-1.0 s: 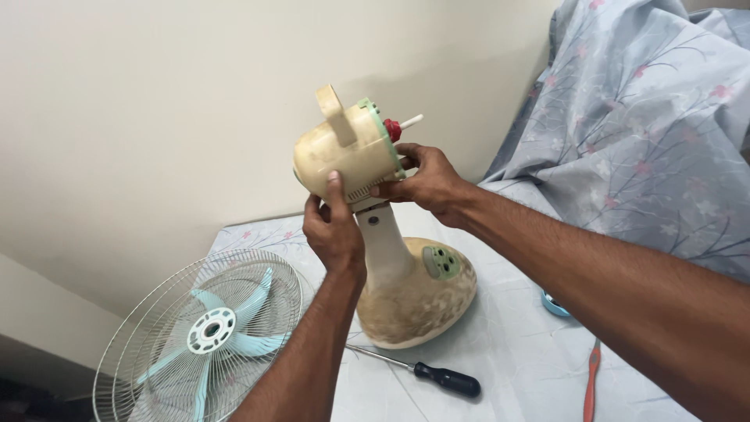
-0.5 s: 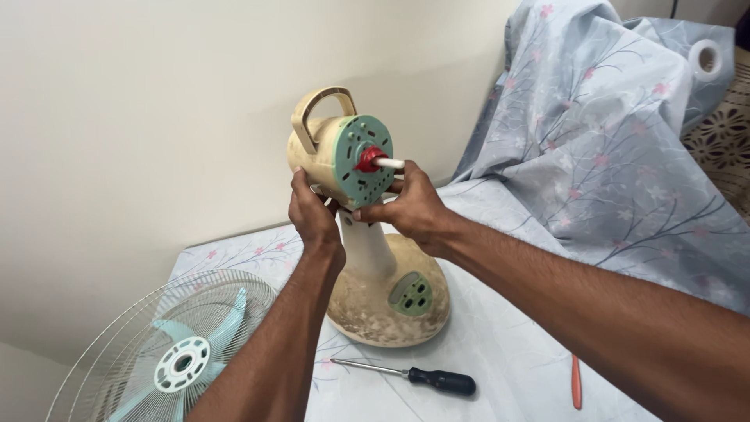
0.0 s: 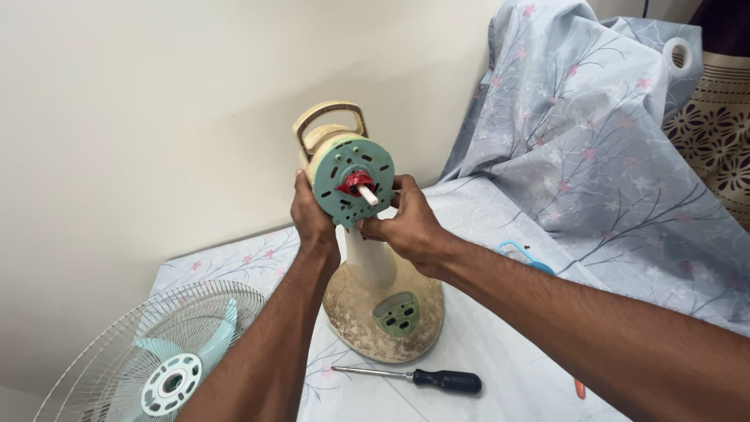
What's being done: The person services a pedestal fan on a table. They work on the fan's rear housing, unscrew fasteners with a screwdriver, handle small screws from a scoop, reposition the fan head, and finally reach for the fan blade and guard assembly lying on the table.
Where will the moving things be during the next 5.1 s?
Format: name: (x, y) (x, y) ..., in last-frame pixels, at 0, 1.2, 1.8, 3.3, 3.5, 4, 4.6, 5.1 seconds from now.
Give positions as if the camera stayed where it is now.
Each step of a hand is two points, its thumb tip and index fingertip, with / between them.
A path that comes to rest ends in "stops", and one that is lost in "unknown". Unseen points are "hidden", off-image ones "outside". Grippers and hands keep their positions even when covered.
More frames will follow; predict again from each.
left hand: (297, 174)/(326, 169) (295, 182)/(326, 179) (305, 166)/(314, 174) (305, 157)/(334, 160) (302, 162)/(334, 164) (313, 208)/(339, 206) (330, 212)/(351, 216) (355, 232)/(349, 212)
right hand: (358, 224)/(380, 187) (388, 207)/(369, 188) (388, 155)/(364, 173) (373, 136)/(339, 159) (370, 134)/(336, 161) (385, 210)/(368, 208) (366, 245)/(359, 219) (365, 250)/(359, 219)

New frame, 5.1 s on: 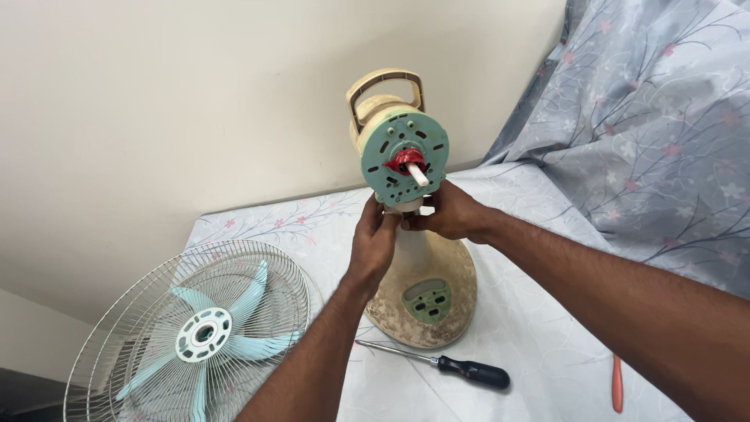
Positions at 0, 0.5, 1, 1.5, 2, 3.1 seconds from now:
left hand: (396, 208)/(390, 187) (402, 206)/(400, 185) (405, 208)/(401, 186) (378, 238)/(366, 222) (315, 267)/(305, 256) (157, 381)/(128, 377)
right hand: (404, 228)/(400, 195) (409, 221)/(408, 189) (408, 224)/(413, 195) (385, 249)/(401, 267) (339, 261)/(347, 268) (295, 293)/(312, 270)

